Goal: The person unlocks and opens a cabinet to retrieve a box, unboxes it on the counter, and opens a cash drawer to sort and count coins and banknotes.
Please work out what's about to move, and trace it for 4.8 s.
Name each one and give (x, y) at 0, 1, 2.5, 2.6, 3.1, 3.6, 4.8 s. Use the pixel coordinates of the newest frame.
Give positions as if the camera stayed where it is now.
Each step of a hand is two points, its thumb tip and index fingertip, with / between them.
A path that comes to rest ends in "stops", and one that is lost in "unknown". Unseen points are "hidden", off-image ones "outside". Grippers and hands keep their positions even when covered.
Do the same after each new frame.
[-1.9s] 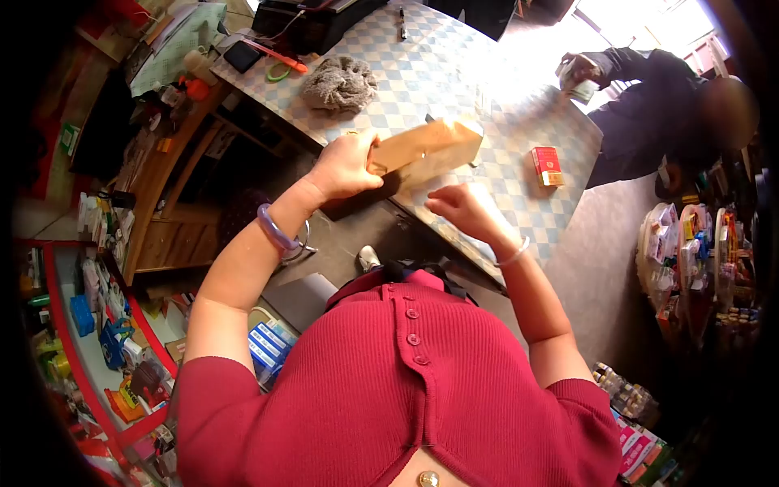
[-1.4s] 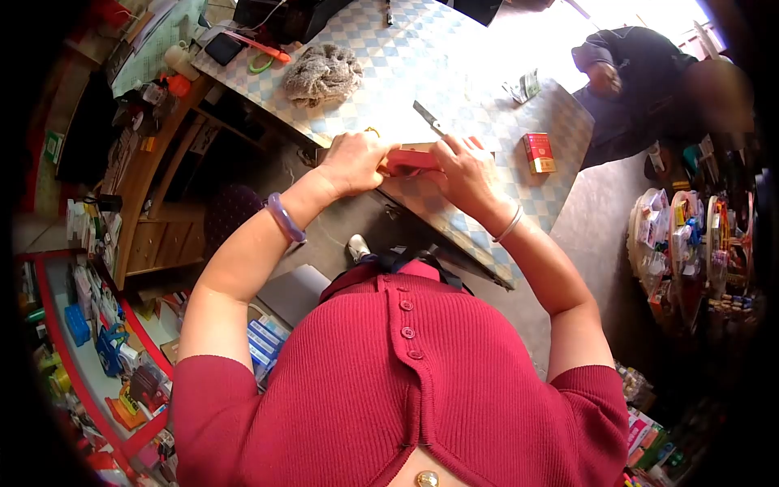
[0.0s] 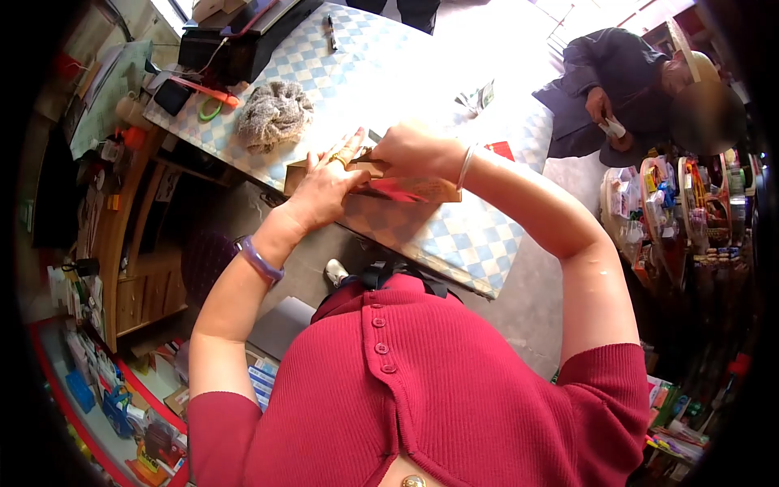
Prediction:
gold and red cigarette carton: (375, 183) (370, 180) (372, 173) (370, 175) (383, 188) (431, 301) (431, 482)
small gold cigarette pack: hidden (370, 157) (394, 54) (387, 57) (395, 59) (395, 59) hidden
left hand: (348, 191)/(372, 171) (343, 187)/(365, 177) (356, 190)/(393, 169) (359, 189)/(392, 171) (370, 192)/(389, 179) (415, 318)/(418, 296) (453, 484)/outside
right hand: (387, 174)/(386, 164) (389, 172)/(394, 168) (397, 63)/(401, 64) (393, 67)/(398, 64) (442, 208)/(422, 161) (460, 293)/(439, 280) (367, 464)/(362, 460)

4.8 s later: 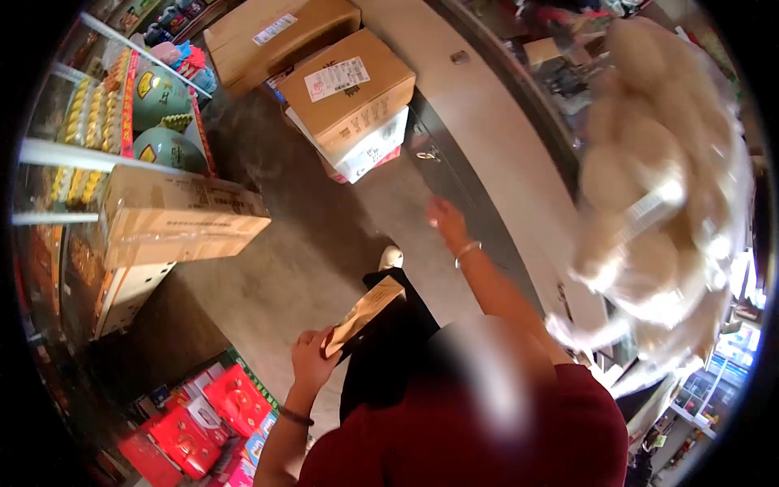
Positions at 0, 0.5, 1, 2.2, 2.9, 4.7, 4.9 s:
gold and red cigarette carton: (364, 315) (320, 258) (352, 204) hidden hidden hidden hidden
gold carton with a torn-open end: hidden hidden hidden hidden (427, 189) (272, 249) (267, 247)
dark gray cabinet door: (460, 195) (459, 193) (425, 234) (436, 258) (428, 249) (468, 196) (467, 212)
key on a pale ring: (426, 155) (419, 144) hidden hidden hidden (426, 147) (401, 152)
left hand: (340, 355)/(333, 332) (297, 288)/(294, 266) (330, 221)/(329, 206) (456, 209)/(458, 198) (423, 186)/(424, 183) (241, 265)/(240, 265) (236, 265)/(235, 266)
right hand: (429, 207)/(429, 198) (431, 148)/(427, 151) (368, 243)/(368, 243) (362, 255)/(362, 252) (364, 246)/(366, 239) (433, 147)/(431, 149) (402, 158)/(395, 160)

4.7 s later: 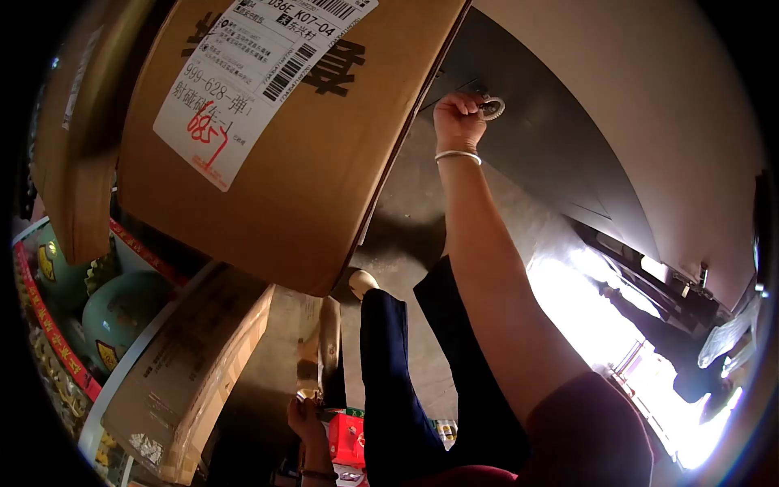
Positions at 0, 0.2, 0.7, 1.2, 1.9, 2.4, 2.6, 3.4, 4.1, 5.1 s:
gold carton with a torn-open end: (321, 351) (314, 356) (362, 424) outside (647, 448) (698, 379) (710, 349) (743, 244) (681, 72) (700, 97)
dark gray cabinet door: (542, 146) (548, 170) (548, 170) (548, 170) (548, 170) hidden hidden hidden hidden hidden
key on a pale ring: (489, 108) (454, 136) hidden (688, 445) (674, 456) (723, 379) (734, 353) (753, 280) (752, 186) hidden
left hand: (307, 400)/(306, 399) (304, 405)/(302, 405) (323, 464)/(311, 452) unknown
right hand: (481, 96)/(483, 102) (441, 136)/(433, 145) unknown

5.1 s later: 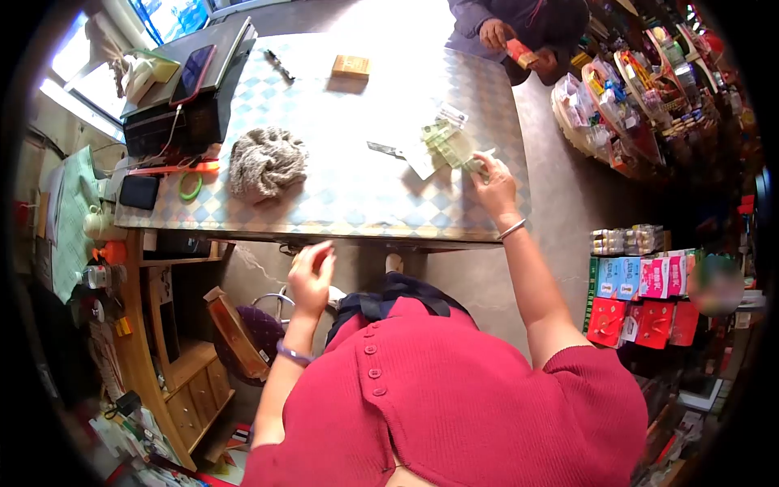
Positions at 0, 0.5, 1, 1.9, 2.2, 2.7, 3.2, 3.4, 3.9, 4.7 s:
bunch of green banknotes: (443, 136) (445, 133) (394, 125) (337, 155) stops
purple and green folded banknotes: (458, 144) (477, 129) (454, 132) (365, 184) stops
small yellow padlock: hidden hidden hidden hidden (302, 245) (302, 248) (279, 172) stops
wooden cash drawer: hidden hidden hidden (400, 248) (400, 248) (407, 247) (400, 263) (395, 281) stops
left hand: (332, 256)/(330, 243) (447, 154)/(438, 110) (390, 128)/(388, 116) (284, 238)/(294, 238) (295, 249)/(289, 242) (292, 258)/(295, 257) (277, 184)/(274, 175) (272, 195)/(267, 175) (354, 306)/(353, 301) (341, 301)/(339, 294)
right hand: (473, 176)/(476, 157) (460, 150)/(482, 126) (471, 130)/(482, 108) (390, 231)/(387, 220) (407, 260)/(402, 257) (415, 249)/(414, 236) (409, 307)/(408, 300) (406, 327)/(400, 316) (366, 248)/(366, 232) (370, 293)/(361, 277)

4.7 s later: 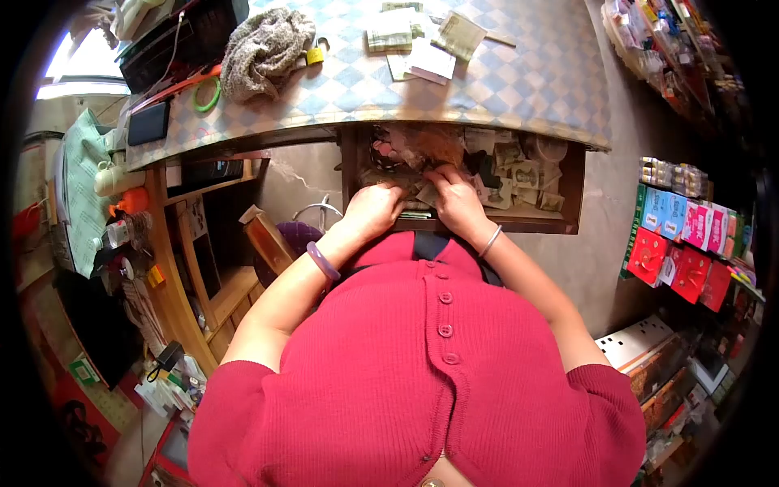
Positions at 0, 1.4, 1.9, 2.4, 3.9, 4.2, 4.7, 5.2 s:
silver coin: hidden (385, 151) (399, 148) hidden (364, 170) (368, 175) (365, 166) hidden
left hand: (404, 204)/(401, 196) (381, 169)/(380, 150) (396, 171)/(397, 155) (392, 154)/(389, 149) (329, 141)/(378, 146) (336, 143)/(386, 150) (350, 144)/(375, 146) (354, 159)/(359, 159)
right hand: (440, 193)/(429, 173) (441, 172)/(438, 162) (447, 177)/(442, 171) (451, 158)/(450, 145) (385, 169)/(379, 151) (395, 161)/(391, 153) (424, 144)/(421, 132) (423, 166)/(415, 156)

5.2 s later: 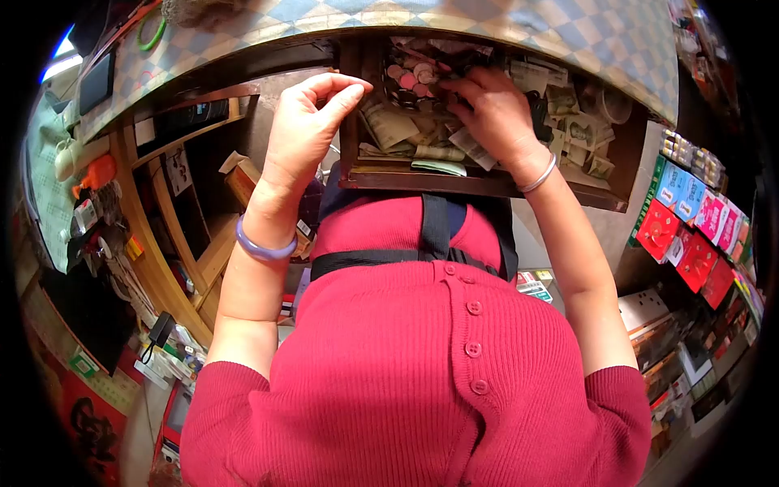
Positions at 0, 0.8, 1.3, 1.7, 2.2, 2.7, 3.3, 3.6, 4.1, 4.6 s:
shiny silver coin: hidden (433, 90) (484, 106) (538, 97) hidden hidden hidden hidden hidden hidden
left hand: (359, 87)/(367, 87) (415, 98)/(407, 89) (461, 97)/(465, 101) (527, 107)/(513, 105) outside outside outside outside outside unknown
right hand: (459, 102)/(449, 87) (451, 105)/(446, 96) (510, 128)/(503, 112) (555, 106)/(555, 87) unknown

